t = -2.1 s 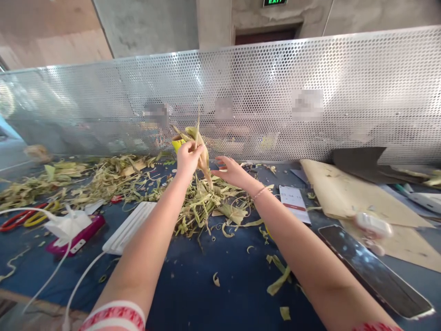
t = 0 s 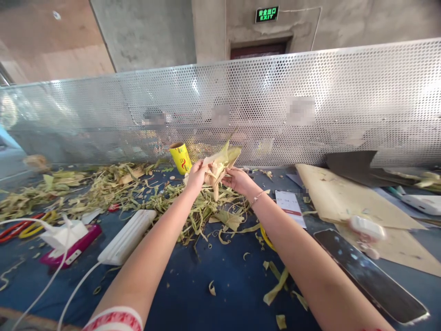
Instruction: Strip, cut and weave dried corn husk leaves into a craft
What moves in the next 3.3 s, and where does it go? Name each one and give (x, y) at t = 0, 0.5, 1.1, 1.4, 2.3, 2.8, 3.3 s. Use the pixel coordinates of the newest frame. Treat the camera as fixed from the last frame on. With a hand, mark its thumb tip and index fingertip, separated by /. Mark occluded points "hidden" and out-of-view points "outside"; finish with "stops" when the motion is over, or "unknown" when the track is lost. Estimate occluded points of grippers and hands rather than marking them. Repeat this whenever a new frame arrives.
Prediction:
left hand: (209, 162)/(210, 163) (206, 165)/(203, 171) (212, 170)/(208, 172) (211, 166)/(208, 172) (224, 169)/(222, 170) (219, 162)/(218, 174) (216, 160)/(215, 170)

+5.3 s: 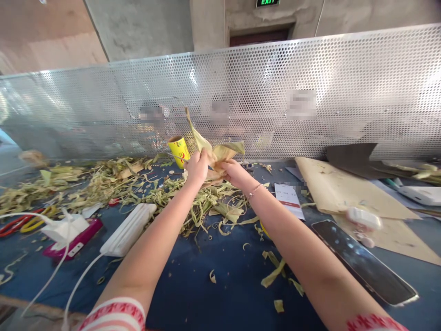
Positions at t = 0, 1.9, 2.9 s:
dried corn husk bunch: (220, 160) (223, 139) (219, 149)
long pointed corn husk leaf: (200, 141) (173, 144) (204, 171)
left hand: (208, 150)/(207, 159) (199, 134)/(197, 140) (209, 148)/(199, 156)
right hand: (216, 164)/(216, 162) (216, 137)/(207, 146) (209, 146)/(203, 149)

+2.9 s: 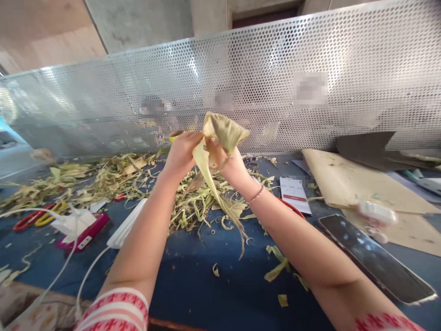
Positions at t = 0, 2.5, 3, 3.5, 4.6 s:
dried corn husk bunch: (219, 143) hidden (227, 165) (212, 175) (212, 175)
long pointed corn husk leaf: (204, 165) (183, 124) (138, 109) (173, 126) (199, 143)
left hand: (209, 141)/(199, 150) (188, 132)/(190, 149) (152, 117)/(158, 129) (184, 127)/(199, 129) (203, 143)/(203, 145)

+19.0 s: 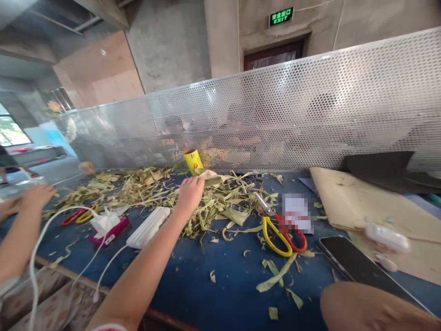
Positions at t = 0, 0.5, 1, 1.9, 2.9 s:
left hand: (199, 185)/(202, 179) (202, 200)/(206, 194) (195, 190)/(201, 186) (214, 199)/(223, 195) (220, 206)/(227, 204)

